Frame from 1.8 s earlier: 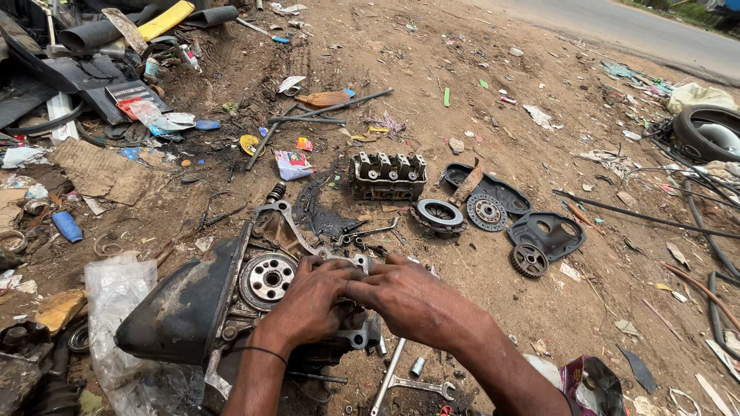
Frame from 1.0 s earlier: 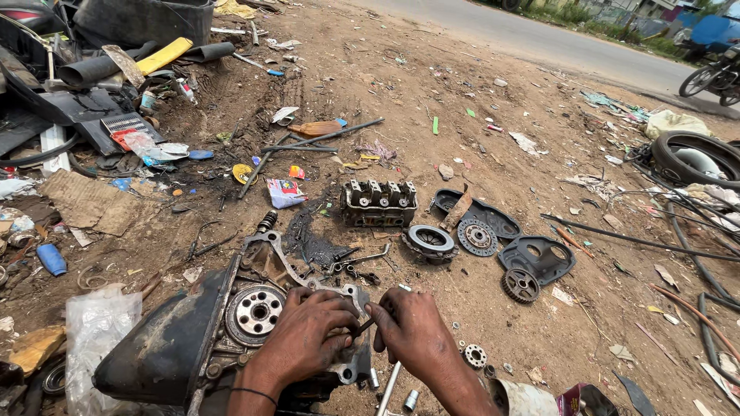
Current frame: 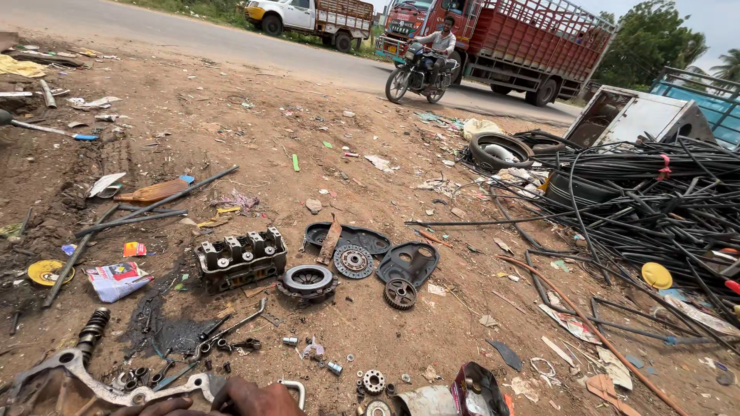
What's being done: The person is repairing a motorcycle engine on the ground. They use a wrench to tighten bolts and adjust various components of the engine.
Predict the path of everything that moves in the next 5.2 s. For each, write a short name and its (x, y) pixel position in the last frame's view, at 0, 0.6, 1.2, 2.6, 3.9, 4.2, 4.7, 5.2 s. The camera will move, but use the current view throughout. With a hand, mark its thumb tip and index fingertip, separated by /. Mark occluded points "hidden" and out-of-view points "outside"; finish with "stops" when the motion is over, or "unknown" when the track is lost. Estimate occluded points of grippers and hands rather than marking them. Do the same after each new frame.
left hand: outside outside/(205, 411) outside/(203, 408) outside/(205, 398) outside/(181, 407) outside/(194, 413) stops
right hand: (219, 402)/(225, 397) (211, 399)/(213, 401) (196, 402)/(196, 378) (220, 379)/(209, 393) (222, 351)/(205, 378) (221, 371)/(211, 402) (212, 382)/(206, 411) (183, 413)/(169, 389)

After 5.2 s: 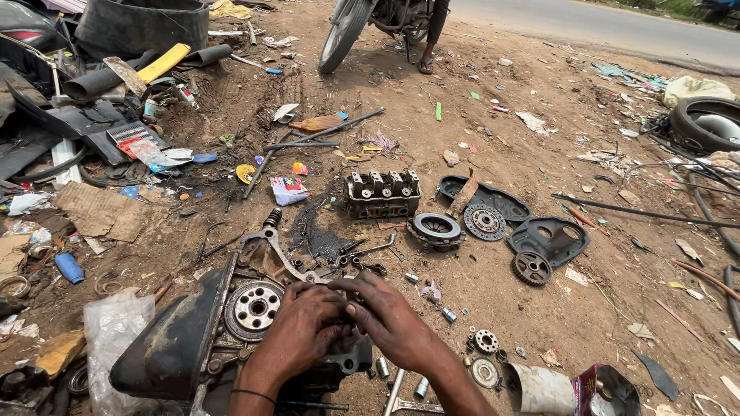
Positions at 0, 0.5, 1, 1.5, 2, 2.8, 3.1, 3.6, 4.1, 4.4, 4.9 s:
small steel open-ended wrench: hidden hidden hidden (359, 317) (359, 320) (359, 313) (363, 315) (367, 317) (373, 366) (355, 365) (338, 378)
right hand: (352, 305)/(341, 285) (352, 302)/(343, 326) (357, 307)/(350, 309) (370, 304)/(359, 312) (387, 294)/(367, 312) (389, 282)/(376, 310) (354, 287)/(358, 307) (385, 304)/(380, 308) (380, 387)/(375, 391) (365, 385)/(358, 389) (335, 397)/(327, 407)

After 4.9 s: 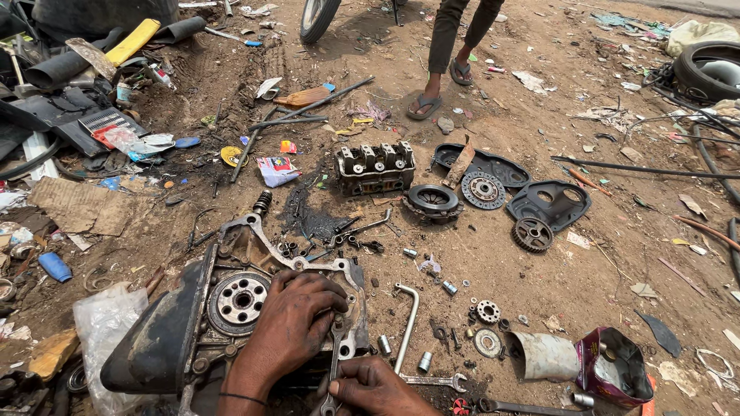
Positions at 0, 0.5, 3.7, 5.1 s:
small steel open-ended wrench: (334, 364) (332, 360) (355, 244) (374, 230)
left hand: (333, 320)/(342, 307) (331, 321)/(340, 304) (318, 285)/(317, 277) (354, 327)/(343, 299)
right hand: (332, 383)/(325, 393) (329, 376)/(323, 385) (357, 234)/(358, 234) (377, 216)/(378, 217)

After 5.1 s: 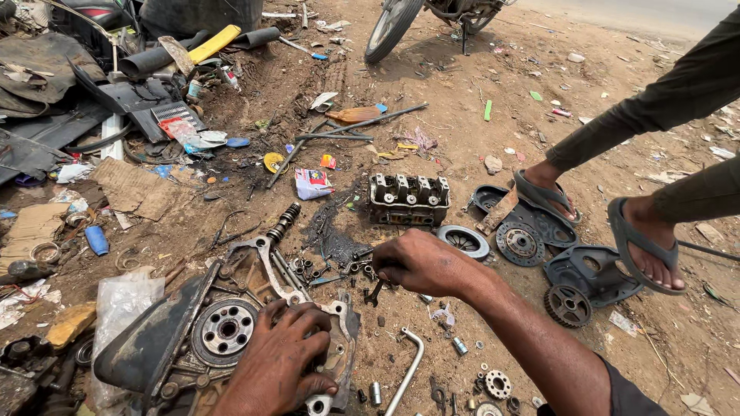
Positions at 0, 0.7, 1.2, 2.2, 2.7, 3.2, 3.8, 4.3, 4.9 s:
small steel open-ended wrench: (377, 288) (381, 287) (384, 282) (325, 303) (344, 352) (335, 352) (327, 362) (319, 361) hidden
left hand: (333, 392)/(329, 355) (334, 390)/(332, 351) (326, 349)/(319, 337) (194, 363)/(202, 342) (283, 356)/(292, 334) (286, 377)/(291, 341) (285, 370)/(292, 333) (286, 369)/(292, 339) (278, 312)/(279, 293)
right hand: (383, 274)/(385, 275) (387, 274)/(389, 274) (388, 267)/(390, 268) (333, 306)/(329, 310) (362, 339)/(358, 341) (360, 332)/(356, 330) (347, 367)/(345, 371) (327, 359)/(333, 369) (301, 358)/(317, 355)

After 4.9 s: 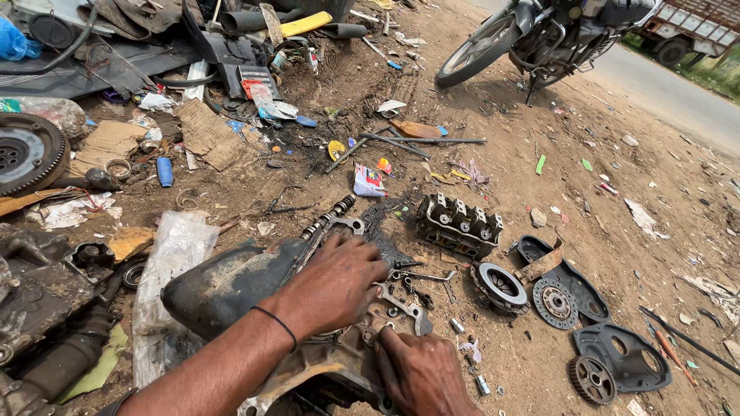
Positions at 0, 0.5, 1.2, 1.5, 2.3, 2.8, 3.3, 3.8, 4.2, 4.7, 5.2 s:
small steel open-ended wrench: hidden hidden hidden hidden hidden hidden (367, 305) (387, 347) (340, 331) (380, 363) (390, 353)
left hand: (377, 296)/(377, 279) (381, 270)/(365, 273) (379, 279)/(367, 285) (377, 289)/(364, 301) (342, 252)/(349, 234) (276, 216)/(283, 207) (276, 222)/(277, 215) (275, 225)/(275, 216) (279, 231)/(278, 223) (304, 252)/(302, 242) (336, 262)/(331, 251)
right hand: (379, 346)/(389, 347) (391, 331)/(402, 340) (390, 330)/(397, 327) (457, 198)/(458, 207) (375, 278)/(377, 275) outside (375, 273)/(366, 264) (415, 371)/(410, 375) (341, 330)/(331, 327) (399, 349)/(406, 339) (409, 375)/(426, 377)

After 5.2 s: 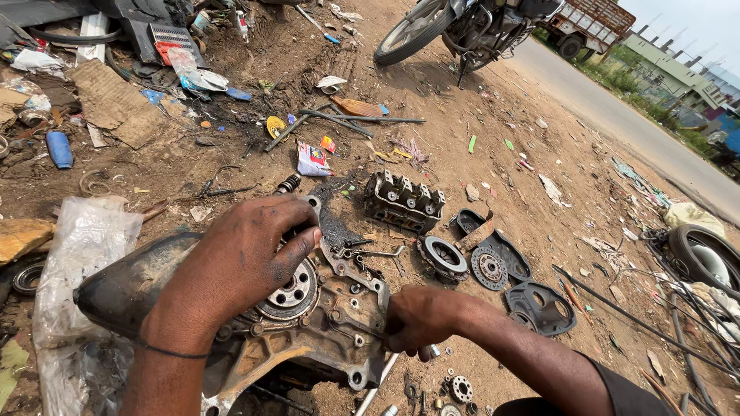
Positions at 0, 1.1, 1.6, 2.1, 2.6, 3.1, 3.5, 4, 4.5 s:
small steel open-ended wrench: (364, 328) (379, 309) (385, 285) (391, 260) (370, 257) (366, 255) (364, 254) (364, 250) (372, 240)
left hand: (315, 239)/(306, 229) (331, 314)/(343, 294) (346, 328)/(353, 315) (330, 334)/(345, 308) (341, 323)/(345, 298) (349, 322)/(335, 297) (358, 329)/(331, 303) (359, 328)/(337, 317) (362, 291)/(368, 284)
right hand: (385, 347)/(400, 346) (397, 321)/(379, 318) (388, 229)/(347, 188) (397, 249)/(369, 209) (387, 246)/(366, 235) (383, 244)/(366, 237) (380, 244)/(364, 237) (382, 239)/(364, 232) (386, 233)/(373, 227)

